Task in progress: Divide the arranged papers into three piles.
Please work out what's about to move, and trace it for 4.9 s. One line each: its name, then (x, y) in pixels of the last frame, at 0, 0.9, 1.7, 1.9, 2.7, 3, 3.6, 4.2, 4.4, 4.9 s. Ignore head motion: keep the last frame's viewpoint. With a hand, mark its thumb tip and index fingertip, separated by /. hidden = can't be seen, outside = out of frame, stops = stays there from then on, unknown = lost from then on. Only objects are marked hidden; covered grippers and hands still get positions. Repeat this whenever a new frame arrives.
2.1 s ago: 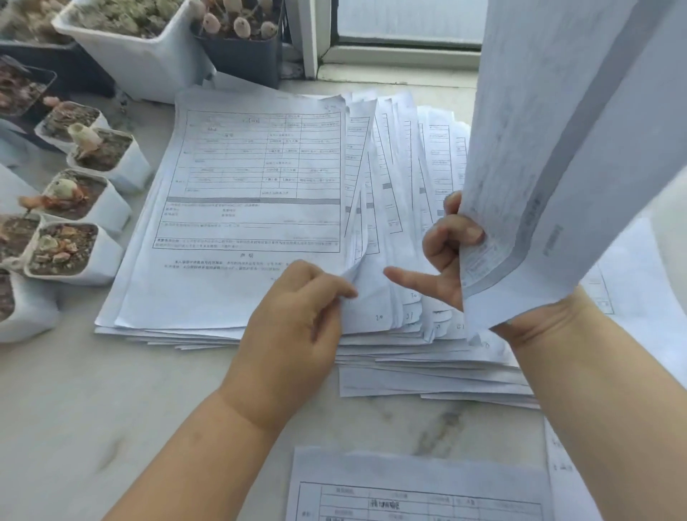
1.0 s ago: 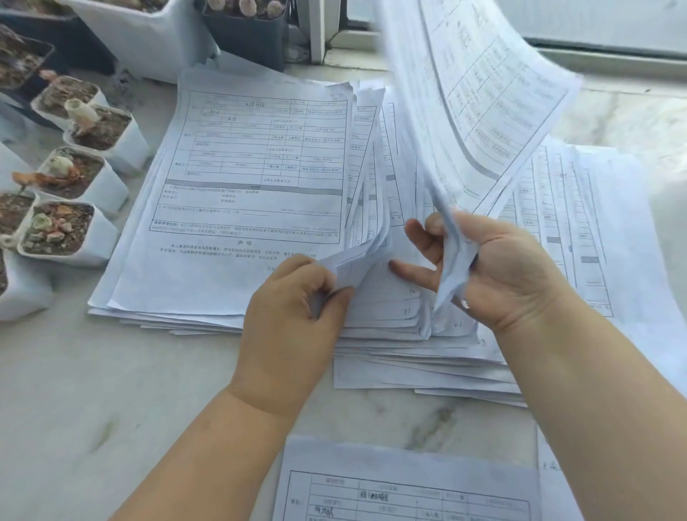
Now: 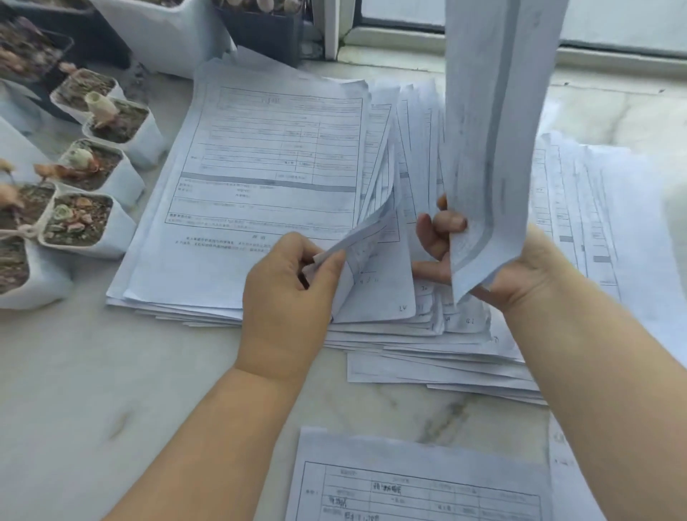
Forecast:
bunch of printed forms: (496, 129) (528, 63) (418, 254) (417, 257) hidden hidden hidden hidden hidden hidden
bunch of printed forms: (419, 483) (419, 483) (419, 483) (419, 483) (419, 483) (419, 483) (419, 483) (350, 481) (349, 501) (348, 497)
large fanned pile of forms: (360, 215) (313, 204) (375, 205) (376, 205) (389, 213) (403, 233) stops
left hand: (337, 250)/(323, 275) (224, 236)/(235, 259) (316, 294)/(331, 251) (321, 280)/(327, 256) (310, 234)/(295, 214) (369, 355)/(367, 274) outside outside outside outside
right hand: (457, 208)/(444, 199) (497, 167)/(488, 167) (406, 255)/(395, 251) (421, 260)/(416, 268) (451, 191)/(411, 225) (507, 273)/(475, 271) outside outside outside outside

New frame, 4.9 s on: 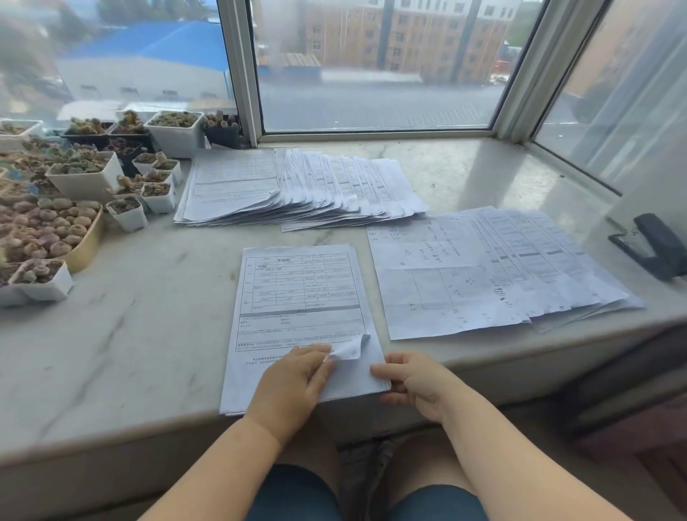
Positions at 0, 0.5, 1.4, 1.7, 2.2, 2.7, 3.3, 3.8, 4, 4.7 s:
bunch of printed forms: (301, 317) (302, 316) (303, 322) (375, 239) (467, 116) (374, 171) (344, 173) (343, 171) (379, 168) (356, 180)
large fanned pile of forms: (292, 188) (292, 188) (292, 188) (292, 188) (292, 188) (292, 188) (308, 181) stops
left hand: (338, 359)/(342, 356) (337, 366)/(328, 379) (347, 391)/(342, 363) (309, 277)/(309, 247) (353, 204)/(351, 200) (356, 216)/(359, 200) (358, 197)/(351, 191) (347, 202)/(351, 196) (346, 201)/(347, 186) (341, 197)/(340, 182)
right hand: (365, 366)/(362, 366) (363, 359)/(361, 364) (358, 348)/(359, 350) (422, 283)/(416, 283) (443, 169)/(440, 160) (383, 181)/(378, 174) (372, 180)/(367, 175) (372, 175)/(366, 171) (376, 168)/(372, 163) (369, 187)/(365, 184)

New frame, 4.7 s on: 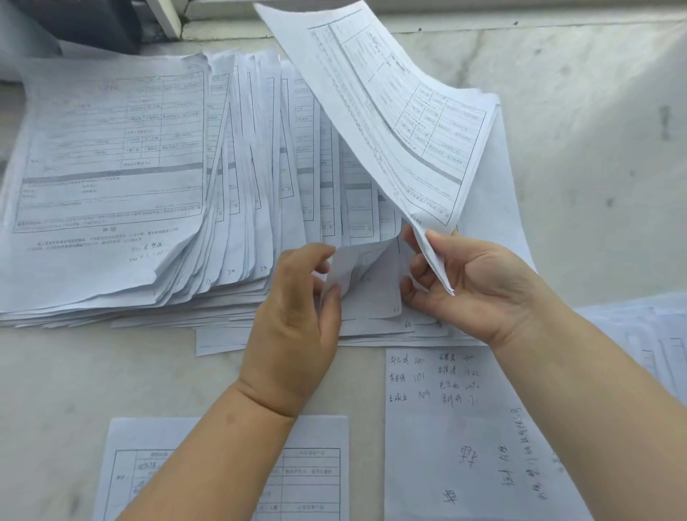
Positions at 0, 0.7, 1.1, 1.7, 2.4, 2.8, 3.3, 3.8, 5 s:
bunch of printed forms: (397, 129) (441, 119) (531, 120) (329, 175) (338, 204) (379, 290) (396, 296) hidden hidden
bunch of printed forms: (279, 478) (279, 478) (279, 478) (279, 478) (279, 478) (279, 478) (279, 478) (279, 478) outside
large fanned pile of forms: (258, 199) (250, 194) (251, 188) (169, 152) (156, 167) (239, 195) (251, 204) (216, 293) outside
left hand: (333, 287)/(332, 252) (376, 307)/(362, 296) (302, 296)/(323, 227) (153, 194)/(158, 182) (138, 200)/(158, 213) (281, 299)/(304, 248) (291, 309)/(310, 249) (327, 306)/(328, 237) outside
right hand: (414, 237)/(405, 221) (426, 219)/(423, 207) (558, 232)/(556, 215) (409, 235)/(396, 231) (425, 246)/(444, 260) (378, 258)/(374, 259) (386, 253)/(388, 263) (408, 235)/(407, 260) outside

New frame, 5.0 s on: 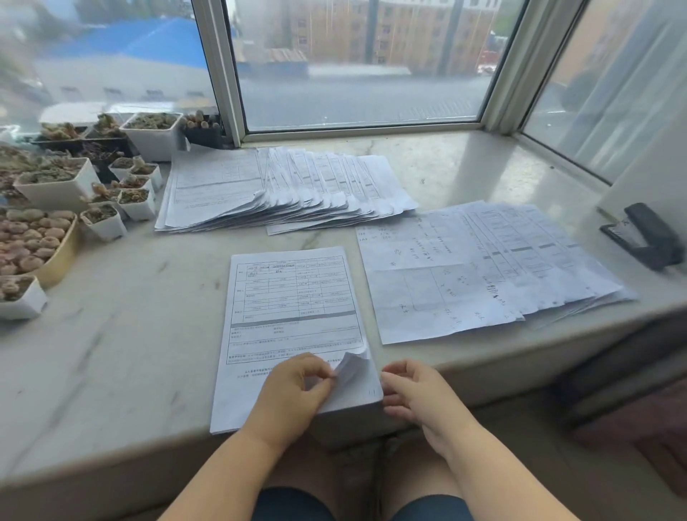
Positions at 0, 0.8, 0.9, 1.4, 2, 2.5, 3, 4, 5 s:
bunch of printed forms: (292, 328) (297, 323) (297, 323) (298, 323) (290, 331) (379, 244) (664, 181) (568, 193) (529, 225)
fanned pile with handwritten top sheet: (485, 269) (485, 269) (485, 269) (485, 269) (485, 269) (485, 269) (485, 269) (485, 269) (441, 285)
left hand: (334, 382)/(335, 389) (344, 386)/(340, 382) (334, 369)/(333, 372) (344, 391)/(342, 369) (309, 404)/(333, 370) (365, 314)/(396, 274) (489, 268)/(495, 247) (627, 290)/(590, 278) (613, 293)/(589, 286)
right hand: (378, 375)/(380, 374) (366, 383)/(376, 372) (365, 379)/(372, 368) (367, 376)/(356, 364) (354, 335)/(347, 364) (441, 289)/(425, 280) (675, 229)/(675, 215) (655, 208)/(642, 197) (605, 248)/(590, 243)

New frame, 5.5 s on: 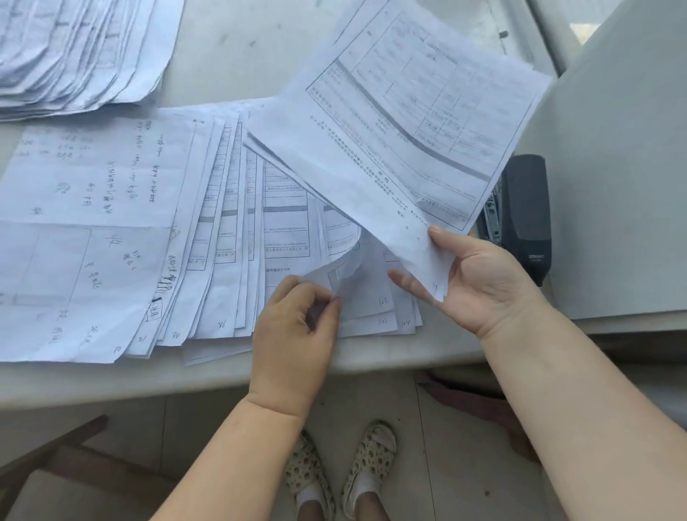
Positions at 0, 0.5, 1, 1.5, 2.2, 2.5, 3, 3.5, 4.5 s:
bunch of printed forms: (403, 140) (395, 138) (354, 147) (437, 97) (361, 279) hidden hidden hidden hidden
bunch of printed forms: (66, 206) (66, 206) (66, 206) (66, 206) (66, 206) (66, 206) (66, 206) (92, 293) outside
fanned pile with handwritten top sheet: (199, 231) (197, 235) (193, 234) (202, 229) (192, 229) (182, 212) stops
left hand: (334, 300)/(334, 312) (334, 292)/(318, 311) (332, 284)/(323, 288) (224, 299)/(219, 257) (251, 314)/(269, 264) (260, 315)/(272, 282) outside outside unknown
right hand: (420, 231)/(408, 207) (418, 231)/(403, 213) (389, 236)/(374, 230) (434, 190)/(427, 163) (354, 255)/(352, 256) (387, 242)/(375, 240) (24, 286)/outside outside unknown

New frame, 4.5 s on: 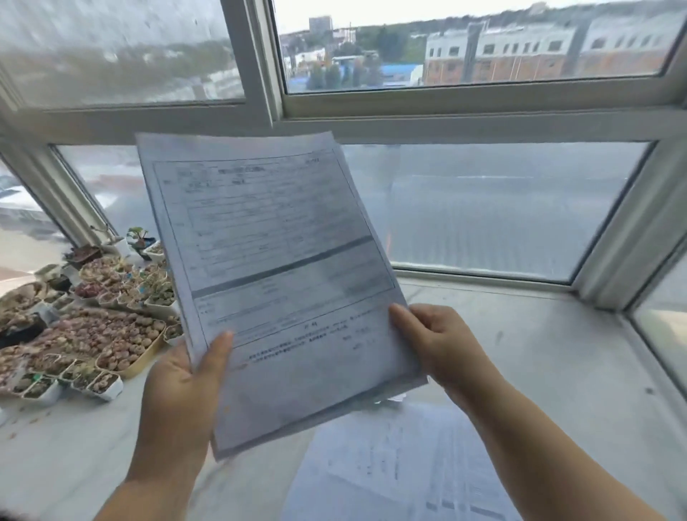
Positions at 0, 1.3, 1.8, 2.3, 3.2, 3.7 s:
bunch of printed forms: (284, 285) (184, 159) (183, 192) (219, 243) (402, 325) (397, 335)
right hand: (385, 305)/(401, 341) (425, 165)/(391, 238) (432, 179)/(360, 254) (287, 220)/(274, 252) (368, 343)/(380, 340) (364, 348)/(372, 349)

